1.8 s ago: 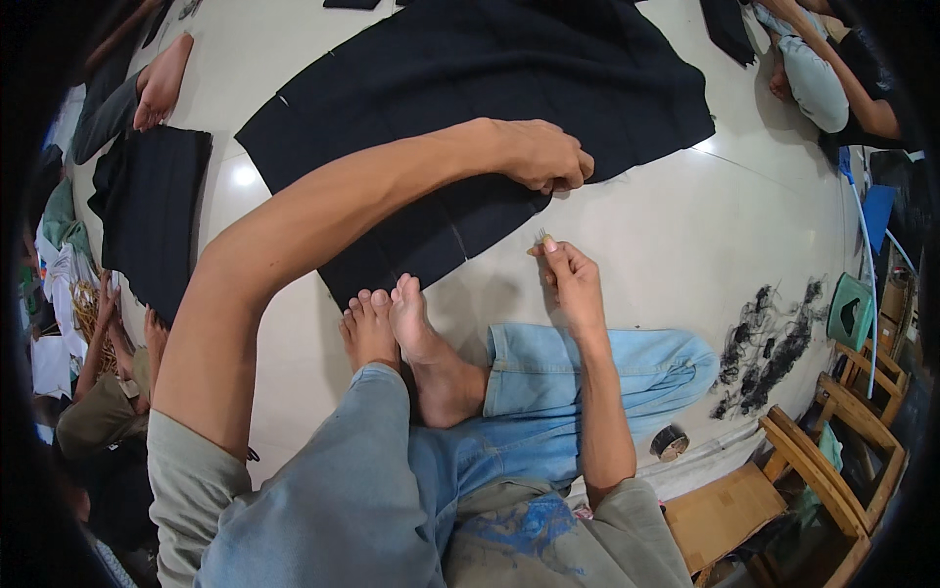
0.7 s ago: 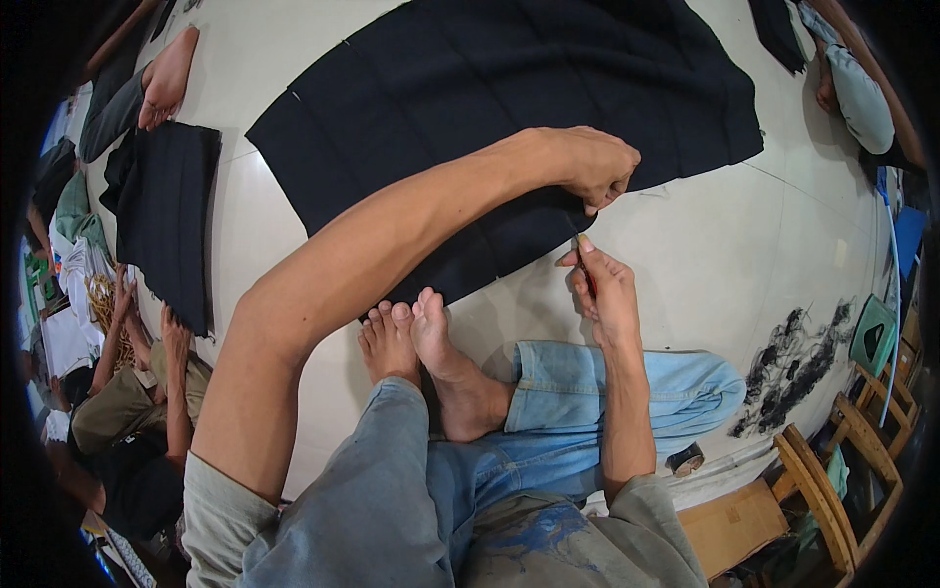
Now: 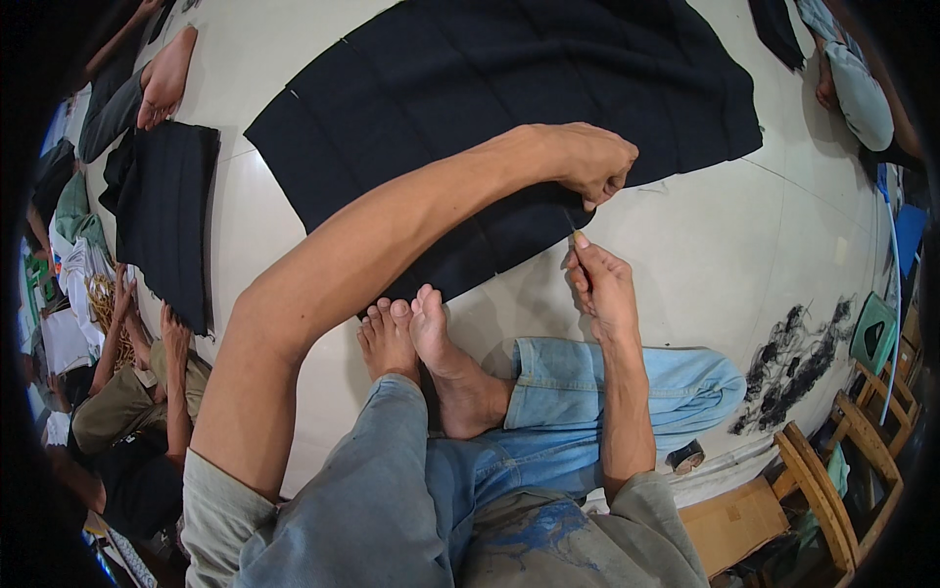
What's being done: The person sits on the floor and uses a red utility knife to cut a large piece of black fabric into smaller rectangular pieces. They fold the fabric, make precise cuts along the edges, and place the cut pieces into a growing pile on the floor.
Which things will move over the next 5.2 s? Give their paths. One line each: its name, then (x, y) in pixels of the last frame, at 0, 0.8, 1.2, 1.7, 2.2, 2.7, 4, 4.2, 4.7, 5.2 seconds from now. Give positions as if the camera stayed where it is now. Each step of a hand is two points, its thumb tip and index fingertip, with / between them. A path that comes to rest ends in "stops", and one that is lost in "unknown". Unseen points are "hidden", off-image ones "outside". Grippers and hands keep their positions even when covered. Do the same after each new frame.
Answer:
large black fabric panel: (492, 118) (489, 134) (499, 150) (502, 140) (500, 143) (501, 144) (533, 138) (531, 140) (531, 139) (519, 140)
red thread snips: (576, 241) (639, 240) (639, 284) (591, 286) (591, 286) (587, 279) (663, 268) (665, 266) (659, 256) (737, 272)
left hand: (584, 206)/(592, 198) (469, 244)/(483, 200) (590, 248)/(628, 271) (601, 249)/(604, 241) (607, 253)/(608, 241) (607, 254)/(607, 241) (683, 227)/(683, 220) (684, 227)/(684, 219) (683, 224)/(682, 218) (627, 147)/(637, 100)
right hand: (582, 235)/(566, 263) (624, 224)/(636, 208) (657, 271)/(632, 295) (603, 277)/(579, 296) (594, 269)/(572, 291) (592, 271)/(573, 293) (667, 249)/(645, 268) (667, 245)/(646, 265) (665, 244)/(647, 265) (756, 257)/(726, 258)

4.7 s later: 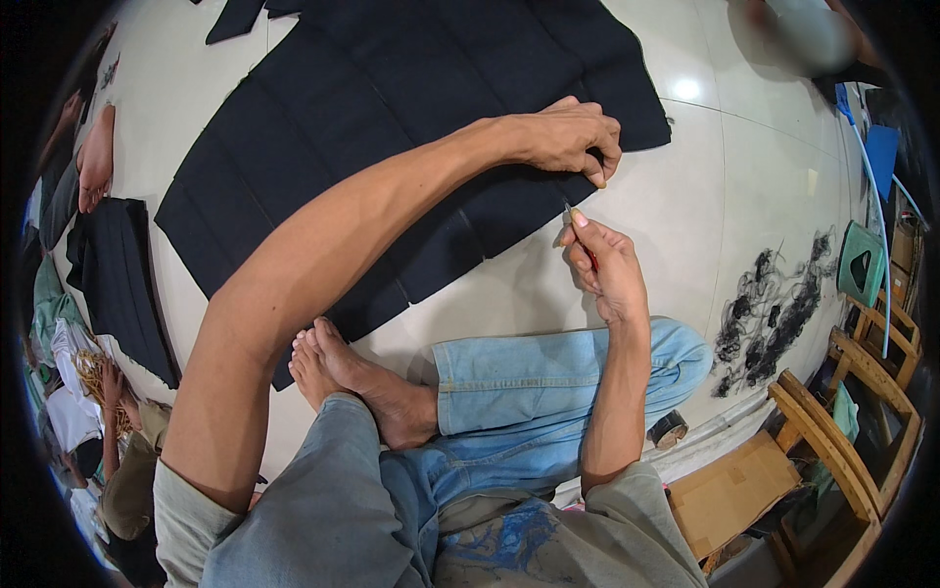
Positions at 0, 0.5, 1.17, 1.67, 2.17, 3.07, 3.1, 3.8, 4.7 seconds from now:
large black fabric panel: (411, 135) (406, 138) (336, 185) (346, 175) (348, 173) (345, 173) (345, 174) (350, 173) (331, 176)
red thread snips: (574, 228) (673, 228) (608, 219) (605, 217) (603, 205) (581, 181) (580, 180) (597, 206) (605, 225)
left hand: (598, 186)/(598, 179) (509, 117)/(509, 62) (484, 187)/(529, 142) (547, 200)/(574, 164) (585, 169)/(573, 159) (599, 164)/(586, 158) (600, 164)/(587, 158) (723, 183)/(742, 150) (504, 204)/(527, 202)
right hand: (578, 213)/(563, 241) (692, 207)/(658, 214) (614, 196)/(602, 223) (612, 196)/(589, 226) (593, 198)/(586, 224) (576, 172)/(569, 201) (576, 172)/(569, 201) (602, 195)/(590, 219) (612, 211)/(595, 242)

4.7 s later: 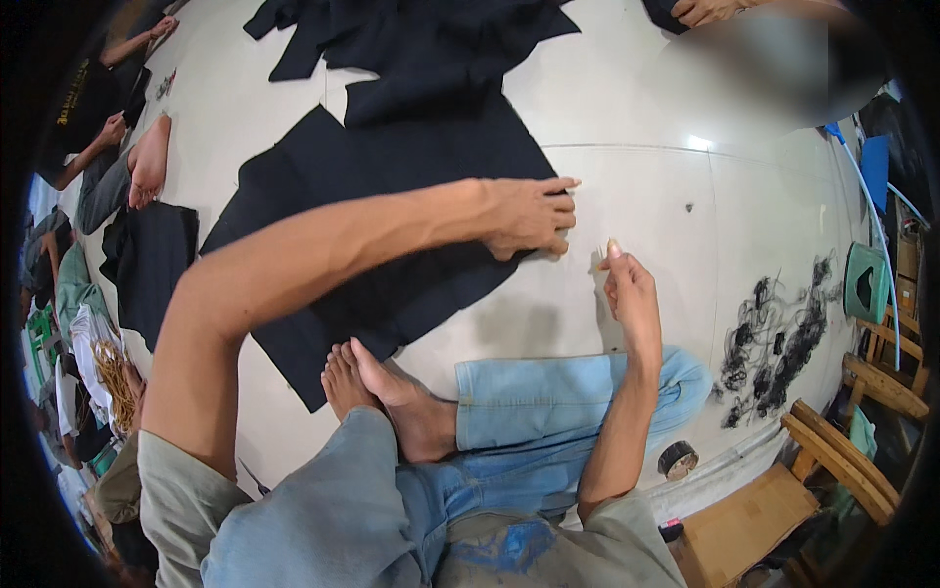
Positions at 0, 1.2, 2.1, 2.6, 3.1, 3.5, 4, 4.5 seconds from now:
large black fabric panel: (374, 213) (377, 207) (380, 204) (357, 228) (335, 269) (342, 271) (354, 283) (352, 282)
red thread snips: (607, 260) (545, 266) (568, 287) (565, 242) (478, 313) (573, 271) (613, 279) (610, 288)
left hand: (520, 245)/(540, 243) (544, 230)/(552, 217) (550, 222)/(571, 210) (331, 282)/(301, 249) (279, 305)/(266, 278) (371, 349)/(366, 340) (487, 334)/(507, 294) unknown
right hand: (612, 247)/(599, 276) (554, 261)/(539, 288) (577, 270)/(565, 296) (557, 220)/(561, 206) (483, 291)/(493, 263) (558, 256)/(573, 252) (613, 277)/(626, 271) (534, 310)/(551, 302)

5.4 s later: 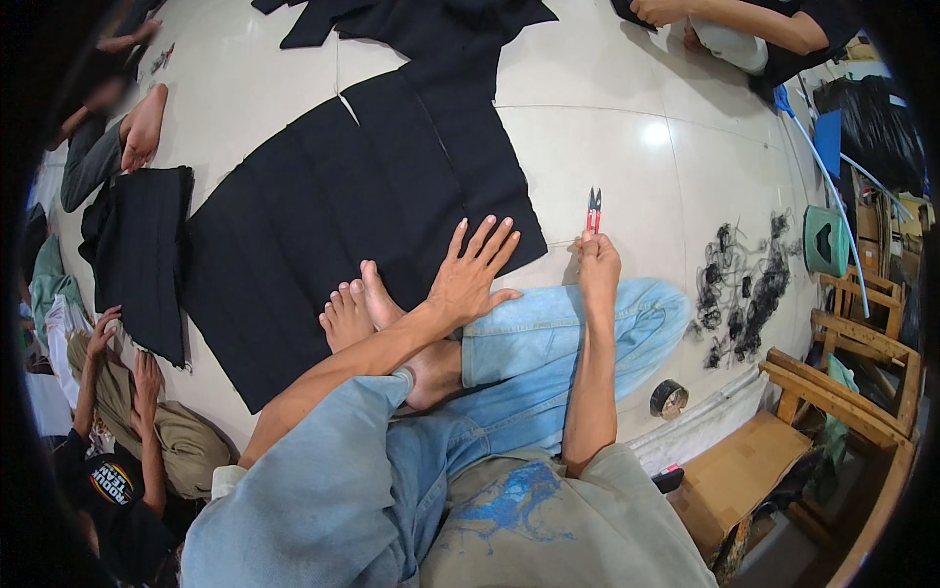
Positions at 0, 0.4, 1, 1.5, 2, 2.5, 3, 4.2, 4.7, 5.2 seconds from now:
bunch of pulled black threads: hidden hidden hidden hidden hidden hidden hidden (539, 246) (686, 261) (777, 229)
right hand: (593, 234)/(582, 244) (758, 264)/(757, 268) (530, 232)/(545, 227) (550, 224)/(544, 239) (538, 229)/(540, 229) (543, 223)/(541, 230) (639, 218)/(634, 220) (544, 246)/(553, 248) (722, 293)/(718, 283) (778, 269)/(773, 247)

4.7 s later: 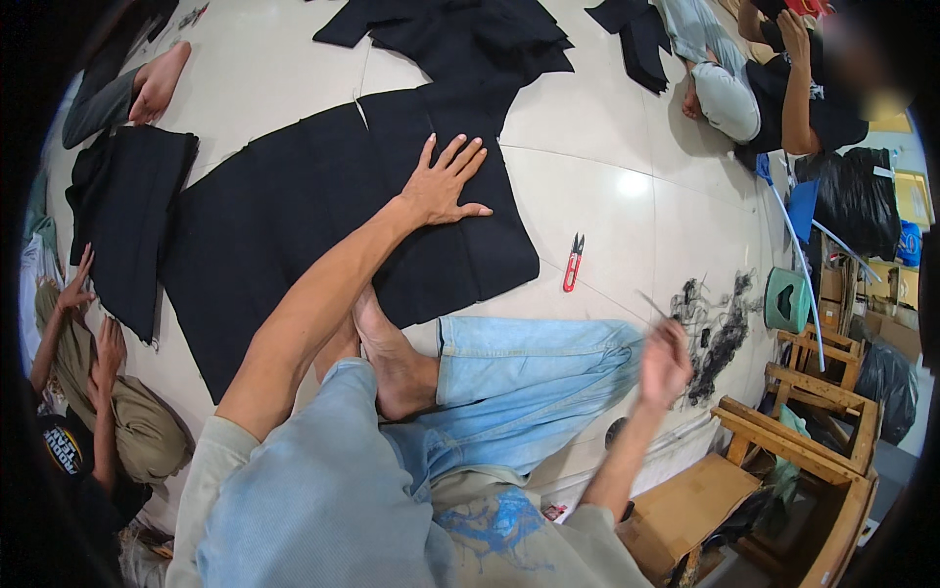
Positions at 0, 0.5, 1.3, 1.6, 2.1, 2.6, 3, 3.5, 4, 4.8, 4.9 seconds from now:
bunch of pulled black threads: (654, 309) (743, 288) (551, 279) (643, 310) (709, 330) (728, 342) (736, 372) (759, 383) (675, 405) (617, 401) (647, 362)
right hand: (684, 340)/(681, 331) (739, 322)/(736, 303) (563, 263)/(555, 264) (663, 316)/(663, 317) (723, 343)/(719, 331) (725, 325)/(724, 325) (738, 363)/(739, 364) (775, 381)/(765, 371) (679, 405)/(681, 403) (636, 382)/(641, 385) (614, 396)/(620, 396)

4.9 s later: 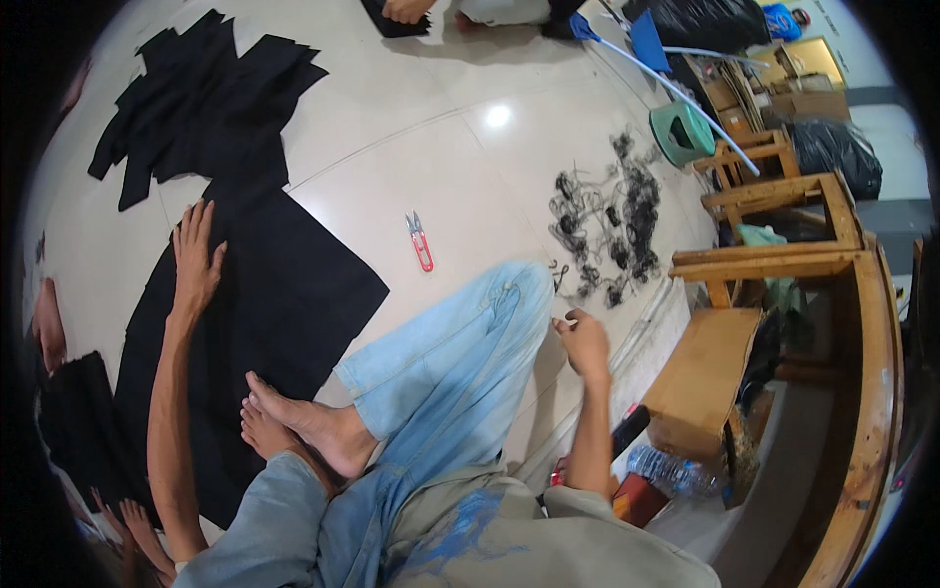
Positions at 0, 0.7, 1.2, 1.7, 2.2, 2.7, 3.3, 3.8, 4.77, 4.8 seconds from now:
large black fabric panel: (242, 323) (242, 323) (242, 323) (242, 323) (240, 339) (232, 343) (234, 353) stops
bunch of pulled black threads: (560, 279) (632, 293) (607, 325) hidden hidden hidden hidden hidden hidden hidden
left hand: (219, 243)/(213, 200) (221, 255)/(213, 213) (253, 226)/(253, 175) (243, 198)/(226, 164) (248, 174)/(238, 173) (240, 178)/(244, 187) (257, 237)/(262, 245) (263, 250)/(268, 257) stops
right hand: (549, 329)/(559, 323) (638, 289)/(645, 287) (701, 302)/(702, 302) (434, 178)/(433, 157) (264, 172)/(263, 158) (247, 152)/(254, 164) (270, 224)/(270, 229) (283, 222)/(278, 234) (286, 233)/(284, 246) (286, 236)/(284, 249)

